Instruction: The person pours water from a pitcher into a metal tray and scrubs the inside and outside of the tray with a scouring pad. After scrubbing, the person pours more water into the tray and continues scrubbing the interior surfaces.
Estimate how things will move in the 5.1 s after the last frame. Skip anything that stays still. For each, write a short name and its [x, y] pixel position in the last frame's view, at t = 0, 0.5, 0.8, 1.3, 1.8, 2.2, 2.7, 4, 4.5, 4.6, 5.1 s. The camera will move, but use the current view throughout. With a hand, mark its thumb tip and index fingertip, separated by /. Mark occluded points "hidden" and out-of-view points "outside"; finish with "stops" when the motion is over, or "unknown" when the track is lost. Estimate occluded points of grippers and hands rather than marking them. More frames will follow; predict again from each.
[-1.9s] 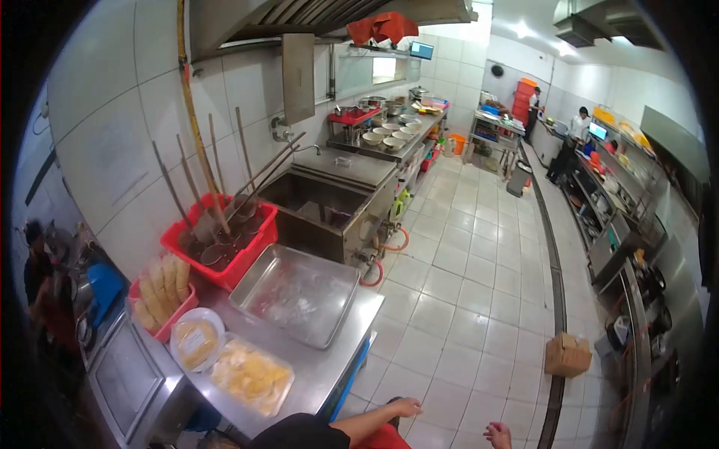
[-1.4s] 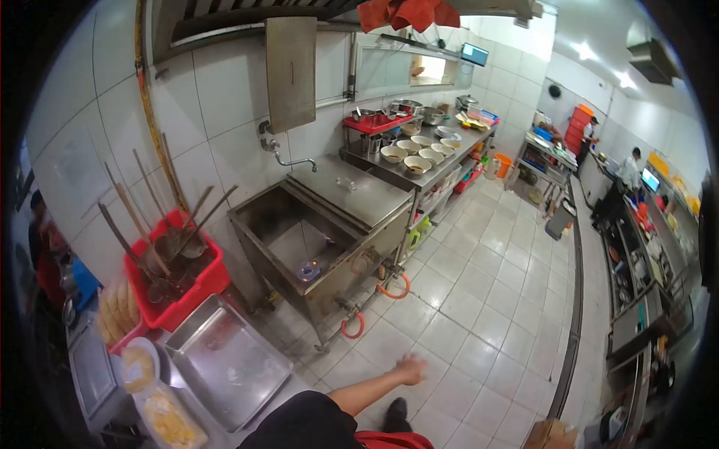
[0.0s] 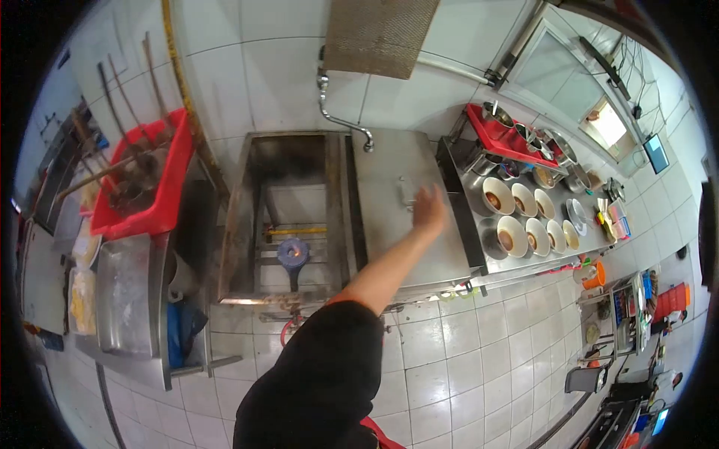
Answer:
steel wool scouring pad: hidden hidden hidden hidden hidden hidden hidden [87, 256] [78, 250] [81, 253] [90, 232]

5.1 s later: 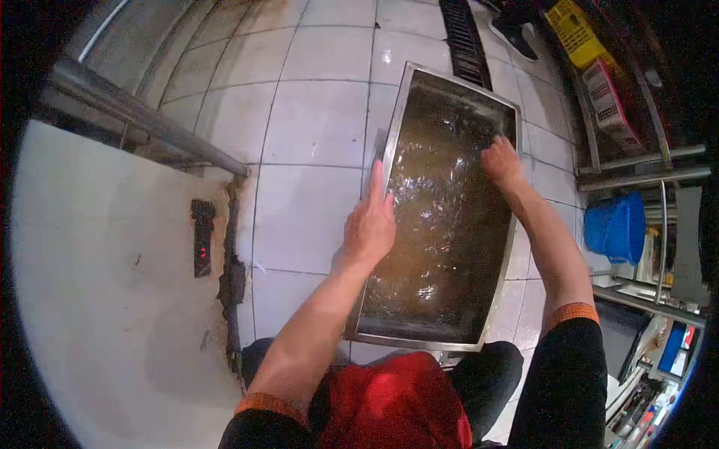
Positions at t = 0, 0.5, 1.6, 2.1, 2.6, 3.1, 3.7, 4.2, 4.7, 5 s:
large rectangular metal tray: [442, 211] [443, 216] [445, 226] [445, 227] [450, 225] [449, 228] [444, 219] [445, 220] [437, 222] [433, 234]
steel wool scouring pad: [492, 144] [477, 272] [465, 291] [456, 299] [485, 306] hidden hidden hidden hidden hidden
left hand: [390, 197]/[374, 161] [386, 198]/[370, 166] [389, 199]/[375, 166] [392, 198]/[375, 169] [394, 196]/[379, 164] [394, 199]/[379, 167] [395, 184]/[384, 155] [395, 175]/[388, 149] [407, 174]/[404, 149] [413, 172]/[413, 150]
right hand: [484, 161]/[488, 158] [489, 247]/[491, 243] [469, 297]/[468, 294] [457, 308]/[458, 305] [493, 306]/[488, 301] [497, 277]/[491, 269] [485, 245]/[489, 242] [487, 264]/[473, 256] [503, 204]/[503, 200] [533, 182]/[533, 178]

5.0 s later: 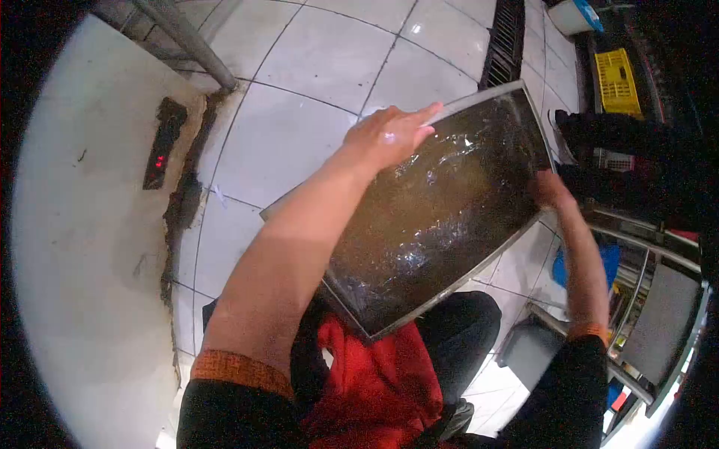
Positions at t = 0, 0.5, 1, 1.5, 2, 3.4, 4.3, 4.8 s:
steel wool scouring pad: hidden [502, 223] [508, 237] [512, 239] [500, 228] hidden [522, 225] [536, 230]
left hand: [429, 131]/[435, 109] [442, 133]/[449, 113] [442, 139]/[452, 120] [444, 136]/[451, 117] [448, 144]/[455, 128] [443, 137]/[455, 116] [456, 144]/[467, 124] [452, 143]/[465, 125]
right hand: [535, 192]/[536, 189] [505, 223]/[505, 226] [511, 233]/[508, 233] [513, 239]/[504, 237] [501, 232]/[497, 230] [494, 213]/[495, 210] [529, 230]/[526, 225] [538, 237]/[537, 233]

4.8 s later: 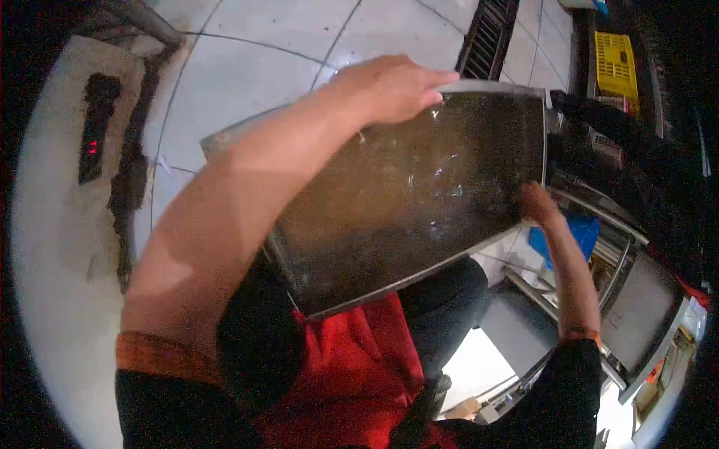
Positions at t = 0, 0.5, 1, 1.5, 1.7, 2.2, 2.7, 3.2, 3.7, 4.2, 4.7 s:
large rectangular metal tray: [388, 187] [391, 187] [387, 188] [389, 191] [397, 184] [391, 200] [390, 200] [397, 210] [404, 211] [420, 222] [406, 211]
steel wool scouring pad: [518, 200] [487, 227] [479, 231] [496, 216] [521, 207] [508, 210] [512, 213] [508, 203] [522, 219] [538, 235] [514, 224]
left hand: [439, 97]/[457, 77] [442, 100]/[457, 79] [437, 100]/[452, 83] [443, 103]/[458, 83] [450, 94]/[466, 75] [444, 111]/[459, 93] [444, 111]/[459, 93] [451, 118]/[464, 99] [472, 128]/[483, 109] [483, 132]/[496, 110] [462, 119]/[476, 99]
right hand: [520, 208]/[519, 203] [487, 224]/[477, 224] [488, 229]/[474, 227] [501, 216]/[494, 212] [523, 210]/[518, 205] [510, 210]/[506, 206] [514, 211]/[513, 208] [517, 214]/[513, 203] [518, 222]/[512, 215] [539, 234]/[531, 226] [520, 222]/[517, 217]

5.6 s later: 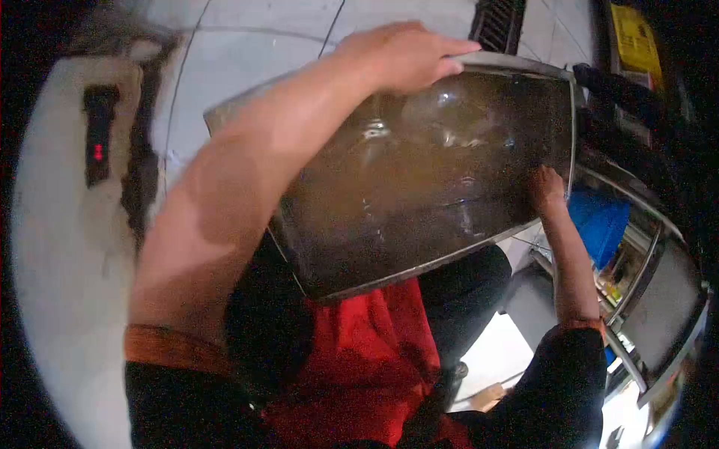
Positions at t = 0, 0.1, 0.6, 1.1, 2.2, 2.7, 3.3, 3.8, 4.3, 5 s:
large rectangular metal tray: [404, 168] [420, 160] [462, 155] [465, 159] [441, 154] [431, 158] [415, 172] [410, 168] [401, 169] [399, 167]
steel wool scouring pad: [534, 186] [533, 186] [529, 181] [536, 185] [518, 179] [535, 185] [516, 185] [565, 228] [518, 201] [455, 225]
left hand: [461, 67]/[477, 48] [460, 72]/[475, 51] [474, 73]/[486, 52] [470, 71]/[483, 51] [463, 75]/[479, 56] [460, 69]/[477, 50] [463, 80]/[484, 63] [464, 72]/[480, 55] [457, 74]/[476, 57] [459, 68]/[474, 55]
right hand: [531, 187]/[533, 184] [525, 188]/[526, 185] [532, 185]/[531, 185] [537, 191]/[536, 190] [520, 186]/[519, 178] [535, 190]/[535, 189] [515, 182]/[516, 183] [562, 222]/[566, 224] [528, 197]/[526, 194] [465, 231]/[447, 220]

